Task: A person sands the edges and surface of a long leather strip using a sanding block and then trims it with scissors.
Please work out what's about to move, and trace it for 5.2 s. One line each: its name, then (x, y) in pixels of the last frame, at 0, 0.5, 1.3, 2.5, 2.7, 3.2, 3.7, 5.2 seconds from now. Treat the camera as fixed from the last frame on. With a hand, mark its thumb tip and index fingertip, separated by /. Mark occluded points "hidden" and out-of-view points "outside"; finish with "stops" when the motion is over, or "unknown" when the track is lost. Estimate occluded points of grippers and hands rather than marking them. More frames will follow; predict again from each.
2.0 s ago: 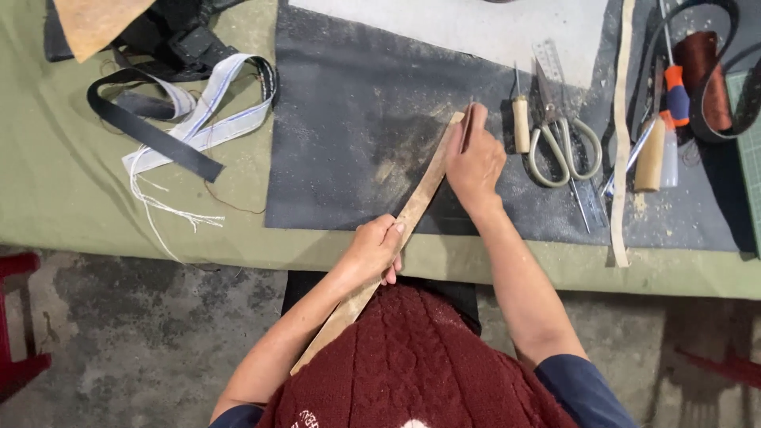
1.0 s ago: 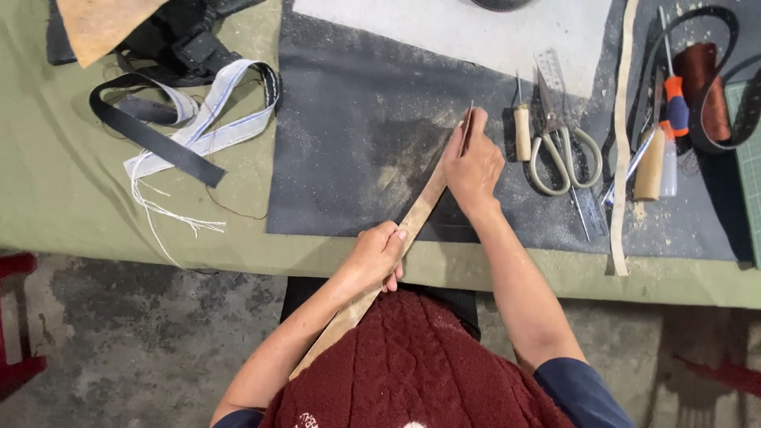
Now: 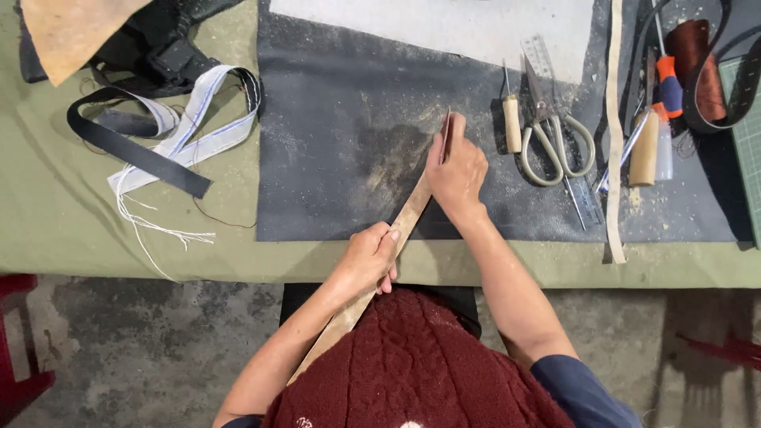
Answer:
wide tan leather strip: (391, 248) (393, 243) (394, 243) (393, 242) (395, 243) (396, 229) (404, 216) (399, 208)
reddish-brown sanding block: (446, 138) (446, 145) (454, 142) (496, 130) (503, 190) (507, 211) (500, 210) (491, 211)
left hand: (395, 235)/(400, 250) (395, 234)/(401, 250) (396, 233)/(401, 249) (398, 233)/(404, 250) (401, 239)/(403, 251) (404, 233)/(403, 231) (411, 232)/(397, 198) (395, 233)/(393, 213)
right hand: (436, 135)/(450, 119) (435, 142)/(448, 134) (445, 136)/(454, 122) (476, 129)/(485, 114) (477, 179)/(484, 168) (480, 203)/(484, 192) (474, 201)/(475, 195) (472, 205)/(474, 211)

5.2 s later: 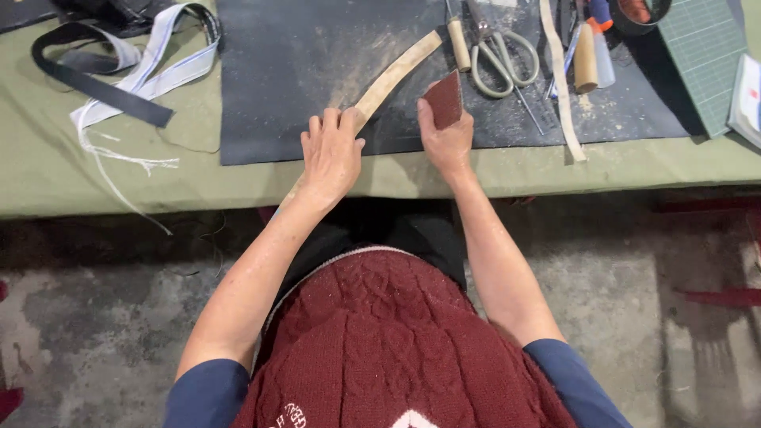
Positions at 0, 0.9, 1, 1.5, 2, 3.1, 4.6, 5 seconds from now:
wide tan leather strip: (359, 117) (393, 148) (393, 154) (380, 171) (346, 163) (324, 143) (323, 139) (348, 181)
reddish-brown sanding block: (444, 100) (500, 70) (541, 63) (445, 120) (396, 148) (480, 44) (381, 131) (421, 98)
left hand: (359, 146)/(354, 122) (372, 185)/(364, 139) (367, 192)/(359, 144) (379, 196)/(370, 149) (359, 181)/(341, 138) (333, 161)/(313, 133) (308, 141)/(336, 157) (338, 186)/(339, 210)
right hand: (425, 96)/(428, 105) (485, 49)/(502, 36) (525, 39)/(534, 31) (424, 109)/(414, 96) (376, 150)/(363, 142) (475, 14)/(466, 21) (365, 140)/(364, 121) (399, 96)/(409, 100)

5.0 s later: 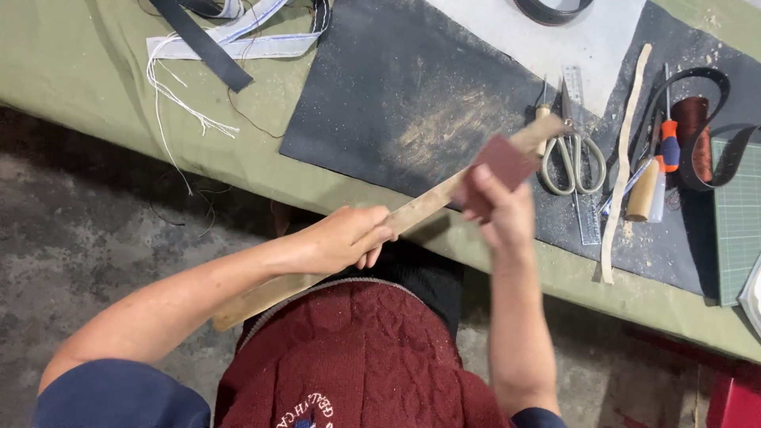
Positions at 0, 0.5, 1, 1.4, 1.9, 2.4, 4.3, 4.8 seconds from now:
wide tan leather strip: (397, 222) (409, 221) (365, 235) (384, 231) (400, 191) (368, 98) (421, 124) (424, 131)
reddish-brown sanding block: (497, 174) (447, 217) (602, 164) (488, 211) (519, 205) (516, 244) (480, 206) (480, 206)
left hand: (391, 227)/(379, 248) (402, 226)/(395, 245) (355, 244)/(341, 259) (377, 234)/(367, 254) (349, 224)/(371, 212) (386, 112)/(393, 108) (429, 106)/(424, 121) (421, 134)/(420, 138)
right hand: (478, 164)/(482, 168) (427, 211)/(433, 204) (595, 144)/(598, 144) (477, 210)/(472, 191) (523, 195)/(519, 196) (519, 236)/(510, 233) unknown

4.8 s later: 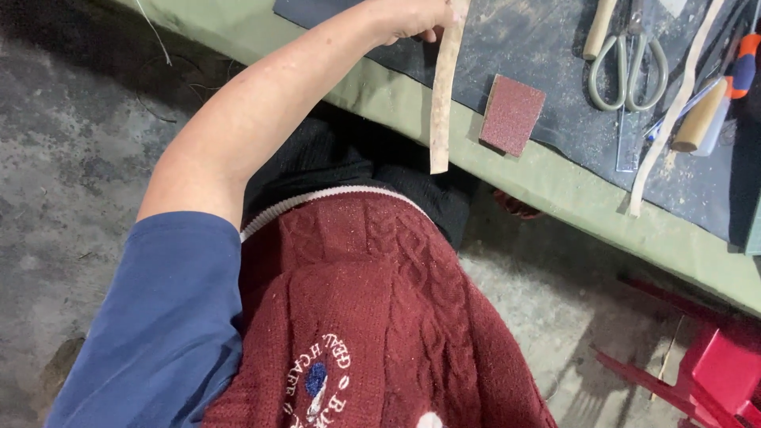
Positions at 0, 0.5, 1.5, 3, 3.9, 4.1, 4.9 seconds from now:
wide tan leather strip: (457, 18) (463, 19) outside outside outside outside (471, 6)
metal scissors: (633, 36) (633, 36) (635, 35) (486, 183) (473, 186) (473, 184) (473, 180)
left hand: (452, 21)/(451, 27) (458, 29)/(479, 14) (461, 52)/outside (498, 48)/outside (487, 80)/(537, 22) (483, 81)/(532, 16) (452, 84)/(468, 27)

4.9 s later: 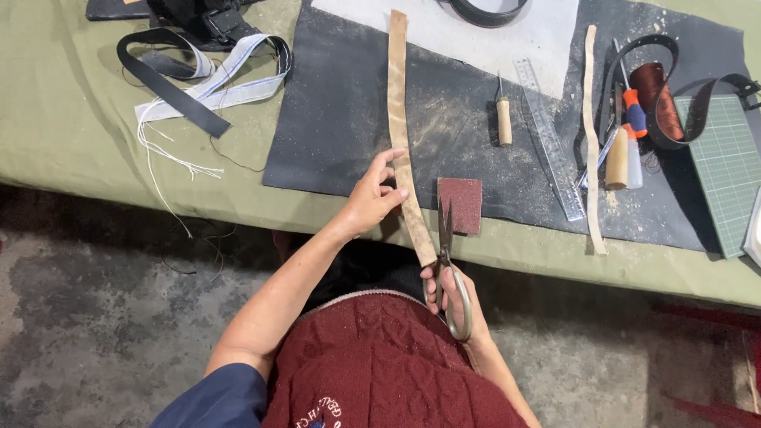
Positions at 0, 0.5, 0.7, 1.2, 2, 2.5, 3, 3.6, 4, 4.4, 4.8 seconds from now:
wide tan leather strip: (400, 140) (407, 128) (406, 114) (379, 76) (240, 58) (200, 58) (268, 58) (427, 108) (424, 110) (424, 104) (423, 101)
metal scissors: (446, 263) (447, 260) (444, 253) (465, 216) (381, 161) (408, 155) (441, 177) (526, 171) stops
left hand: (404, 194)/(402, 153) (407, 189)/(407, 144) (413, 177)/(407, 132) (400, 143)/(386, 102) (312, 128)/(303, 98) (293, 107)/(273, 79) (367, 108)/(346, 84) (427, 172)/(424, 136) (413, 159)/(407, 122) (422, 164)/(418, 131) (420, 201)/(419, 176)
right hand: (447, 264)/(422, 274) (448, 258)/(427, 273) (442, 253)/(417, 262) (471, 218)/(434, 232) (369, 170)/(378, 185) (424, 144)/(377, 162) (461, 170)/(406, 188) (509, 184)/(535, 187) (510, 179)/(543, 173) (446, 186)/(476, 170) (445, 180)/(475, 153)

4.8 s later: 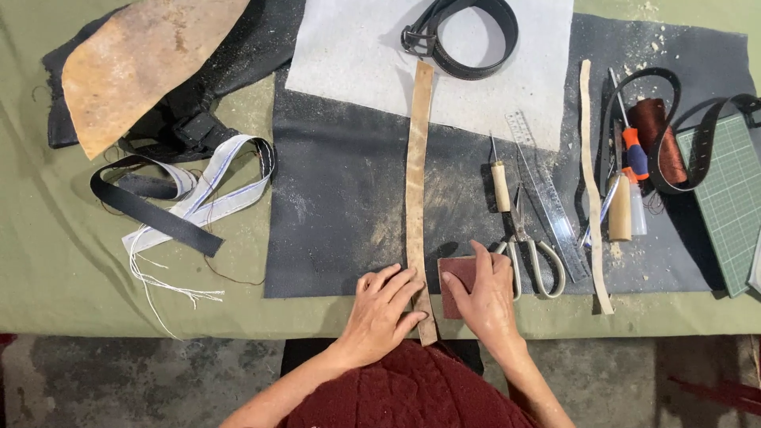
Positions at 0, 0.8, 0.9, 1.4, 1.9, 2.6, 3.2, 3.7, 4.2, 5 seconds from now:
wide tan leather strip: (415, 202) (413, 209) (413, 206) (412, 175) (409, 206) (412, 214) (411, 179) (382, 193) (431, 199) (397, 264)
reddish-brown sanding block: (459, 283) (414, 151) (412, 144) (407, 207) (409, 141) (410, 153) (453, 274) (472, 304) (496, 306) (470, 309)
left hand: (424, 313)/(420, 283) (419, 308)/(415, 295) (419, 308)/(414, 296) (418, 304)/(413, 292) (415, 305)/(410, 295) (433, 355)/(428, 305) (427, 320)/(423, 308) (306, 283)/(316, 271) (353, 321)/(357, 308) (391, 300)/(381, 278)
right hand: (446, 277)/(474, 242) (409, 123)/(428, 131) (408, 112)/(429, 119) (394, 192)/(414, 191) (401, 112)/(421, 119) (398, 121)/(422, 132) (453, 227)/(462, 236) (496, 288)/(489, 276) (526, 291)/(510, 284) (474, 326)/(487, 308)

